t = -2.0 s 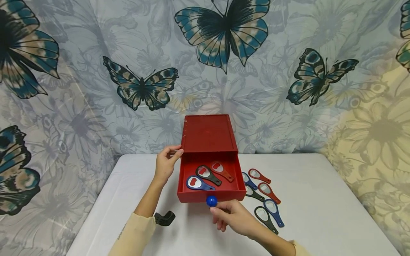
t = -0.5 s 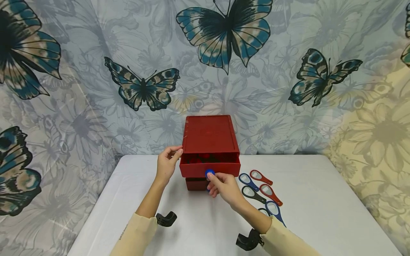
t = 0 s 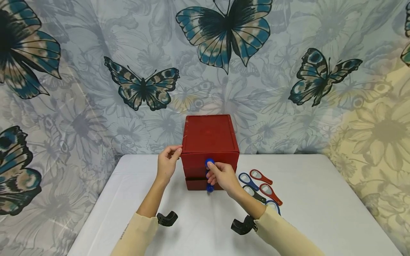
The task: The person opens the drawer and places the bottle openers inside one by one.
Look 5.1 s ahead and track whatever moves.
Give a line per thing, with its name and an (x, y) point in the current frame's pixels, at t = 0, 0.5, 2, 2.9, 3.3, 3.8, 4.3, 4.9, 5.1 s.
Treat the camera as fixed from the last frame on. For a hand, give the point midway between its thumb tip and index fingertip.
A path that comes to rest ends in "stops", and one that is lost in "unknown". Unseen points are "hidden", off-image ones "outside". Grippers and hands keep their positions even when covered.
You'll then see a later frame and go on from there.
red drawer with blue knob: (208, 173) (208, 173) (209, 173) (210, 190) stops
right hand: (212, 167) (212, 166) (214, 180) (214, 212) (214, 217) (216, 222) (253, 204) (268, 177) (272, 182)

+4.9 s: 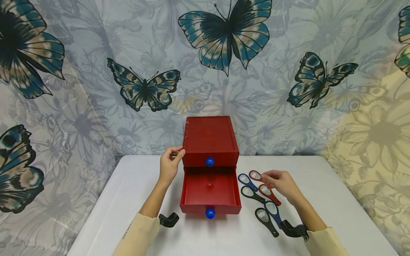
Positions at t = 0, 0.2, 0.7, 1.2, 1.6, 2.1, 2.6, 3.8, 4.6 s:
red bottle opener: (269, 194) (269, 194) (269, 193) (269, 193) (270, 192) (267, 184) (254, 179) (203, 189) (198, 196)
right hand: (267, 177) (271, 183) (277, 196) (278, 198) (277, 197) (275, 188) (261, 183) (209, 193) (203, 196)

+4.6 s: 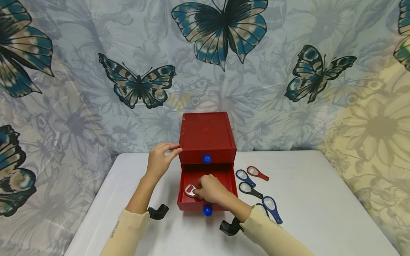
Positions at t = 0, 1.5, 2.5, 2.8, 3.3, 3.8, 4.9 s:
red bottle opener: (257, 173) (256, 172) (258, 173) (257, 172) (253, 172) (228, 174) (209, 185)
right hand: (200, 193) (265, 176) (266, 179) (264, 177) (260, 177) (238, 180) (215, 189)

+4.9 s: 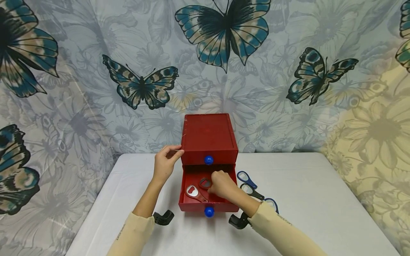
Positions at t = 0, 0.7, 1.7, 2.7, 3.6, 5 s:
blue bottle opener: (272, 206) (272, 206) (272, 206) (274, 210) (275, 206) (228, 179)
right hand: (216, 190) (219, 183) (272, 198) (283, 218) (283, 211) (236, 183)

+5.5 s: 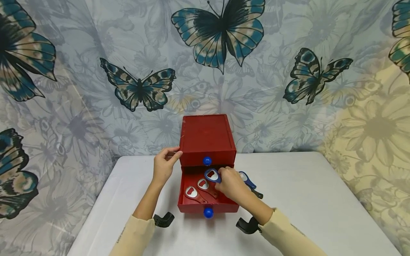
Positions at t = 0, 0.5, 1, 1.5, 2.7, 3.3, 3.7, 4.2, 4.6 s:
red drawer with blue knob: (208, 191) (208, 191) (208, 191) (208, 191) (208, 191) (208, 190) (208, 185) (208, 176) (207, 172)
right hand: (223, 181) (225, 183) (222, 186) (222, 187) (215, 235) (211, 218) (211, 207) (212, 189) (211, 179)

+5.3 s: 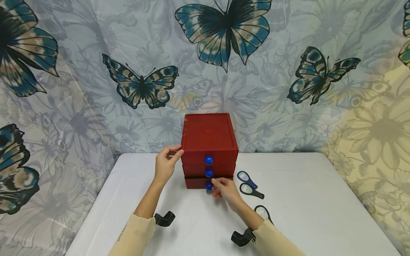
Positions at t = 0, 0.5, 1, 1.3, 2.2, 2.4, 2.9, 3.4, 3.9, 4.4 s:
red drawer with blue knob: (208, 183) (208, 183) (209, 188) (210, 197) stops
black bottle opener: (265, 215) (265, 215) (265, 215) (265, 215) (265, 215) (265, 215) (265, 215) (263, 217) (262, 216) (257, 218)
right hand: (217, 183) (213, 189) (213, 201) (214, 218) (215, 229) (224, 235) (260, 221) (274, 226) (273, 225) (269, 226)

